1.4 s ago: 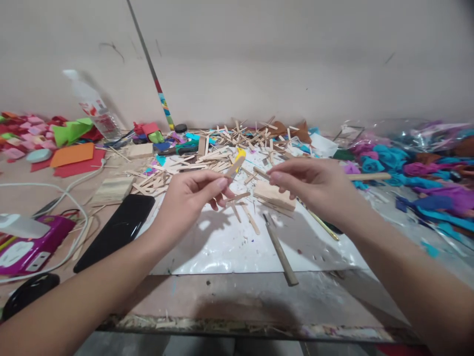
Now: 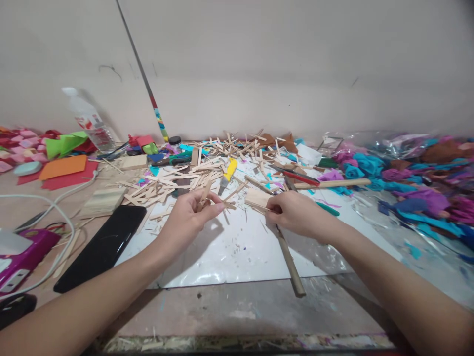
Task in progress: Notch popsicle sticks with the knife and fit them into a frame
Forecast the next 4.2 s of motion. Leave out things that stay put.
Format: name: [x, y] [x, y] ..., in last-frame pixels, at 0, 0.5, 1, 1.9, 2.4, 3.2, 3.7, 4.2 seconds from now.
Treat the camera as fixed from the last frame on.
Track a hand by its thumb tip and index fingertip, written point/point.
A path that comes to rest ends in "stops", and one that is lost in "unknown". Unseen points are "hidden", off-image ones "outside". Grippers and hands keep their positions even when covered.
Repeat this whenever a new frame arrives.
notched popsicle stick: [204, 196] [235, 208] [218, 217] [220, 218] [223, 224] [215, 213] [215, 210] [221, 190]
cross of joined popsicle sticks: [252, 205] [252, 208] [248, 209] [248, 212] [248, 223] [244, 220] [249, 222] [252, 212]
left hand: [229, 203]/[221, 207] [245, 223]/[242, 235] [236, 226]/[217, 244] [235, 224]/[226, 240] [243, 229]/[241, 248] [235, 221]/[225, 236] [234, 216]/[226, 225] [226, 202]/[219, 200]
right hand: [270, 213]/[272, 220] [240, 208]/[241, 218] [245, 211]/[239, 194] [243, 222]/[239, 218] [245, 230]/[228, 211] [246, 216]/[245, 227] [245, 217]/[246, 221] [249, 209]/[253, 214]

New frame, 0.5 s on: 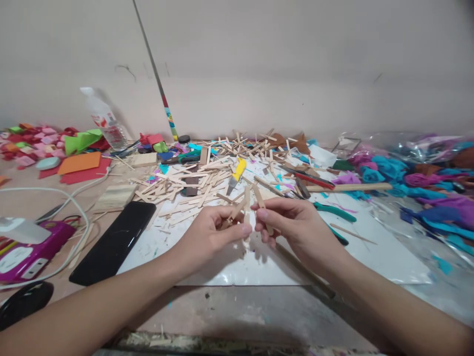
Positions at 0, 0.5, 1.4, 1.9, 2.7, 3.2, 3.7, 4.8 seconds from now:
notched popsicle stick: [247, 210] [229, 218] [231, 219] [234, 225] [225, 214] [226, 210] [232, 190] [235, 199]
cross of joined popsicle sticks: [264, 210] [260, 211] [260, 214] [260, 226] [255, 222] [260, 224] [264, 214] [268, 197]
left hand: [258, 226]/[254, 238] [248, 228]/[227, 246] [246, 225]/[236, 242] [255, 231]/[252, 251] [247, 222]/[235, 237] [246, 217]/[237, 226] [237, 203]/[229, 200] [237, 202]/[233, 203]
right hand: [253, 210]/[253, 220] [257, 212]/[251, 195] [256, 225]/[250, 220] [258, 233]/[239, 212] [258, 218]/[256, 229] [257, 220]/[257, 223] [262, 211]/[265, 216] [271, 198]/[273, 196]

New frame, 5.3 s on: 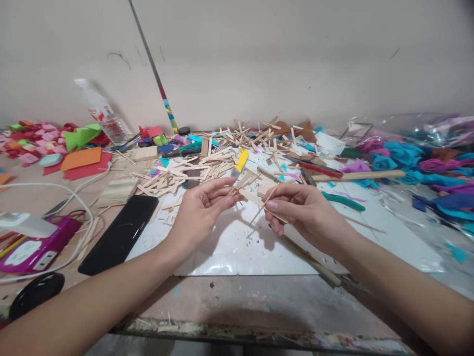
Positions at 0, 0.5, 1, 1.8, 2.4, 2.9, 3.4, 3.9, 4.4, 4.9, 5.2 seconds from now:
notched popsicle stick: [248, 196] [249, 203] [251, 203] [248, 197] [251, 201] stops
left hand: [241, 198]/[237, 181] [241, 203]/[245, 190] [246, 205]/[253, 194] [243, 200]/[238, 186] [247, 207]/[246, 199] [240, 209]/[245, 199] [240, 212]/[243, 194] [247, 219]/[251, 200] [251, 212]/[249, 202] [258, 225]/[255, 210] [251, 212]/[251, 204]
right hand: [264, 204]/[265, 207] [259, 207]/[261, 213] [257, 207]/[259, 210] [258, 205]/[262, 204] [256, 210]/[258, 217] [251, 218]/[252, 205] [258, 211]/[256, 215] [254, 217]/[254, 201] [249, 215]/[253, 210] [254, 213]/[256, 220] [255, 213]/[258, 216]

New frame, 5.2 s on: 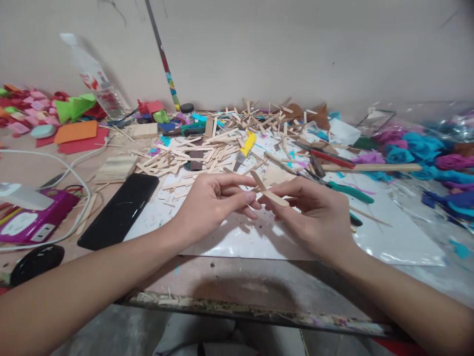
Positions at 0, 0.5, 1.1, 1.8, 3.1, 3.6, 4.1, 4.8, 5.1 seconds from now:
notched popsicle stick: [260, 185] [261, 186] [263, 178] [251, 182] [246, 186] [245, 185] [252, 186] [260, 193] [252, 192]
cross of joined popsicle sticks: [271, 197] [271, 195] [275, 189] [267, 193] [259, 194] [256, 193] [265, 194] [271, 196] [270, 201]
left hand: [262, 196]/[261, 188] [255, 197]/[254, 194] [251, 176]/[243, 177] [248, 180]/[243, 161] [265, 202]/[265, 197] [261, 199]/[259, 195] [275, 207]/[269, 221] [275, 208]/[269, 214] [277, 208]/[271, 218]
right hand: [265, 197]/[267, 201] [263, 198]/[260, 199] [275, 189]/[276, 198] [265, 196]/[266, 202] [266, 194]/[265, 194] [268, 194]/[267, 194] [273, 197]/[273, 202] [279, 207]/[271, 216] [272, 206]/[273, 221]

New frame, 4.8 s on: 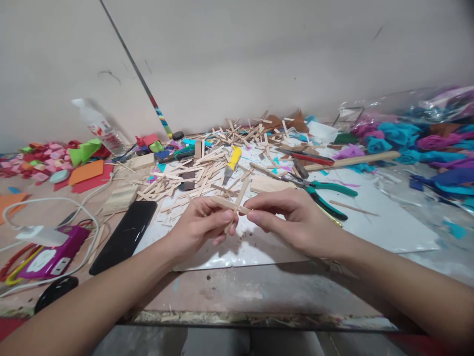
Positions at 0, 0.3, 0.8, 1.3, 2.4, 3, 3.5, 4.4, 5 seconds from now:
notched popsicle stick: [230, 204] [225, 204] [232, 195] [234, 195] [238, 201] [244, 198] [241, 203] [232, 208] [228, 203]
cross of joined popsicle sticks: [239, 205] [241, 209] [249, 201] [250, 202] [255, 204] [261, 201] [257, 205] [249, 210] [242, 208]
left hand: [240, 215]/[242, 221] [244, 214]/[245, 224] [225, 203]/[228, 194] [232, 198]/[220, 194] [232, 203]/[219, 198] [237, 208]/[228, 201] [238, 210]/[232, 202] [246, 221]/[243, 214] [241, 215]/[240, 213]
right hand: [245, 213]/[242, 222] [242, 213]/[245, 226] [244, 202]/[254, 213] [243, 204]/[257, 214] [251, 202]/[264, 212] [258, 196]/[277, 201] [253, 199]/[267, 209] [244, 206]/[252, 217] [235, 203]/[247, 220]

